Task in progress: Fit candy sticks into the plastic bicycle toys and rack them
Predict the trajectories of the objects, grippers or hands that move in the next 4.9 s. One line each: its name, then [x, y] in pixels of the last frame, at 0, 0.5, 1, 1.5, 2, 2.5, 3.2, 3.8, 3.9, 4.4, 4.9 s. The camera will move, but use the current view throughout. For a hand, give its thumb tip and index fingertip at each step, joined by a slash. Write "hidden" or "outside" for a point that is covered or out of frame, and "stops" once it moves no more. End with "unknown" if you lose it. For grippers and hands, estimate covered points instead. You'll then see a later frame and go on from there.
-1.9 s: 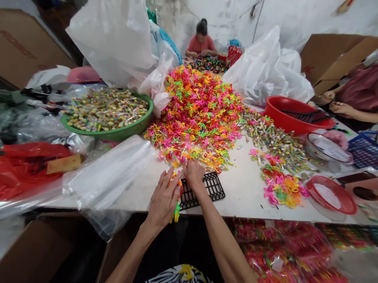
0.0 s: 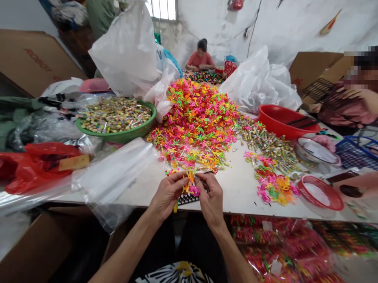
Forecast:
black plastic rack: [189, 193] [189, 193] [189, 193] [189, 193] [195, 181] [195, 180] [197, 177] [198, 172] [196, 174] [197, 176] [201, 175]
orange bicycle toy: [190, 181] [189, 180] [185, 185] [197, 193] [191, 192] [182, 195] hidden hidden hidden hidden hidden
orange and yellow bicycle toy: hidden hidden hidden hidden hidden hidden [209, 168] [185, 170] [185, 175] [184, 178] hidden
left hand: [191, 180]/[191, 173] [190, 183]/[186, 175] [188, 187]/[184, 180] [172, 176]/[175, 169] [180, 185]/[185, 174] [184, 187]/[185, 174] [184, 184]/[186, 172] [185, 184]/[187, 168] [184, 184]/[187, 168] [185, 183]/[187, 167] [187, 181]/[191, 168]
right hand: [197, 178]/[195, 175] [201, 180]/[199, 182] [193, 186]/[191, 185] [193, 200]/[197, 200] [185, 194]/[184, 195] [194, 188]/[192, 187] [207, 176]/[208, 175] [183, 178]/[182, 179] [184, 177]/[183, 179] [192, 174]/[189, 171] [221, 161]/[222, 161]

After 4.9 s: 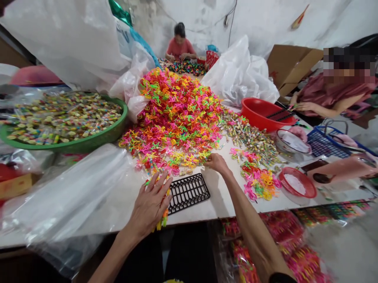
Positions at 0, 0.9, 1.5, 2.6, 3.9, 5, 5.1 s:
yellow and red bicycle toy: [204, 159] [187, 185] [170, 209] hidden hidden hidden hidden
green bicycle toy: hidden [206, 159] [206, 159] [183, 175] hidden hidden hidden
yellow-orange bicycle toy: hidden hidden hidden hidden [196, 177] [174, 206] [175, 204]

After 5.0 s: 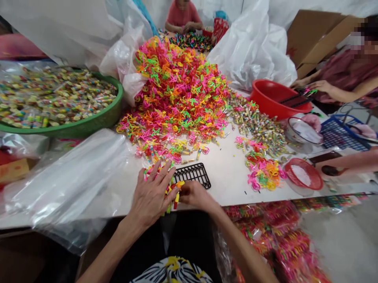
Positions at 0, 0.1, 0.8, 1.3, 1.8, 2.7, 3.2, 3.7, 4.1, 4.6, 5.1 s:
black plastic rack: [182, 182] [183, 182] [180, 184] [182, 183] [178, 188] [180, 186] [178, 183] [178, 183] [180, 181] [181, 186] [181, 187]
pink and yellow bicycle toy: [202, 149] [203, 151] [196, 167] [174, 189] hidden hidden hidden hidden hidden hidden hidden
yellow bicycle toy: hidden hidden hidden hidden [182, 147] [190, 168] [190, 179] [189, 185] [175, 195] [177, 198] [175, 200]
green and red bicycle toy: hidden hidden hidden hidden hidden [200, 155] [200, 155] [200, 155] [200, 155] [201, 159] [202, 163]
left hand: [177, 187]/[177, 167] [178, 186]/[179, 167] [176, 182]/[179, 162] [178, 190]/[182, 168] [177, 188]/[182, 174] [176, 186]/[183, 171] [176, 186]/[182, 172] [176, 186]/[182, 172] [177, 187]/[181, 172] [178, 188]/[183, 177] [176, 190]/[181, 176]
right hand: [184, 187]/[181, 187] [193, 168]/[192, 168] [184, 172]/[187, 173] [173, 177]/[169, 172] [190, 148]/[190, 147] [194, 179]/[196, 176] [187, 191]/[191, 190] [188, 191]/[199, 167] [178, 198]/[178, 177] [193, 150]/[195, 152] [201, 173]/[204, 171]

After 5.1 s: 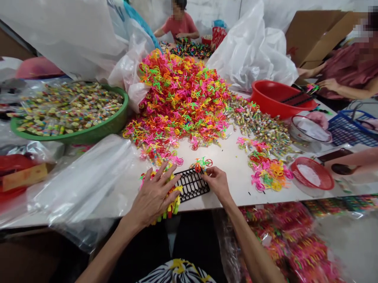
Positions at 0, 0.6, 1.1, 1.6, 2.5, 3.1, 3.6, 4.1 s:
black plastic rack: [182, 187] [183, 186] [176, 187] [176, 185] [174, 193] stops
green and red bicycle toy: [203, 164] [187, 167] [177, 177] hidden hidden hidden hidden hidden
pink bicycle toy: hidden hidden hidden [199, 157] [174, 178] [185, 192] [182, 191] [183, 185]
wrapped candy stick: hidden hidden hidden hidden [198, 159] [191, 186] [189, 188] [190, 181]
left hand: [177, 191]/[182, 177] [177, 191]/[180, 171] [176, 193]/[181, 174] [173, 191]/[177, 171] [177, 176]/[172, 171] [185, 190]/[179, 185] [185, 188]/[181, 183] [173, 177]/[173, 167]
right hand: [202, 175]/[206, 172] [179, 174]/[181, 175] [180, 175]/[177, 174] [199, 161]/[199, 160] [198, 162]/[197, 163] [198, 185]/[192, 186] [194, 190]/[188, 193] [193, 191]/[188, 190]

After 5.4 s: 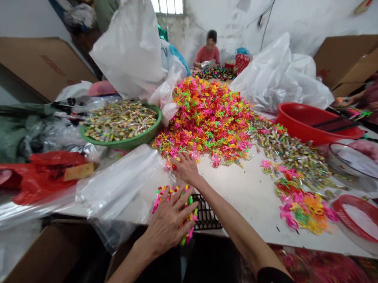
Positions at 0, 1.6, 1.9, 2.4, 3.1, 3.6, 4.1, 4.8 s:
black plastic rack: [192, 212] [200, 199] [199, 197] [199, 199] [200, 198] [199, 197] [200, 198] [195, 196]
pink and orange bicycle toy: [175, 164] [210, 178] [199, 180] hidden hidden hidden hidden hidden
pink and red bicycle toy: hidden [224, 171] [224, 171] [216, 170] [210, 202] [204, 209] hidden hidden
orange and red bicycle toy: hidden hidden [208, 170] [208, 170] [208, 170] [209, 170] [217, 177] [207, 182]
left hand: [193, 218]/[200, 202] [198, 203]/[205, 187] [200, 203]/[208, 185] [201, 201]/[208, 185] [199, 198]/[208, 185] [203, 198]/[209, 182] [205, 194]/[208, 178] [206, 194]/[208, 175]
right hand: [175, 169]/[173, 159] [204, 186]/[206, 188] [199, 187]/[197, 187] [220, 176]/[220, 175] [203, 205]/[205, 209] [210, 186]/[209, 185] [212, 187]/[213, 185] [200, 185]/[203, 187]

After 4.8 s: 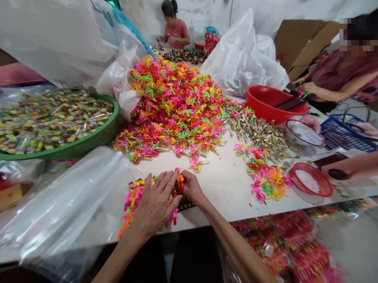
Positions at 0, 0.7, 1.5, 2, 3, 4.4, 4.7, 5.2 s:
pink and orange bicycle toy: [197, 164] [197, 164] [193, 197] [179, 207] hidden hidden hidden hidden
pink and yellow bicycle toy: hidden hidden hidden hidden hidden [190, 198] [183, 202] [181, 206]
left hand: [179, 194]/[180, 173] [180, 195]/[184, 178] [180, 195]/[184, 182] [182, 198]/[184, 180] [180, 195]/[184, 174] [180, 195]/[183, 177] [181, 197]/[183, 177] [179, 199]/[183, 180]
right hand: [175, 183]/[178, 184] [178, 182]/[175, 179] [185, 205]/[189, 201] [181, 207]/[179, 208] [180, 181]/[179, 184] [183, 202]/[183, 204] [186, 201]/[181, 198] [203, 161]/[204, 161]

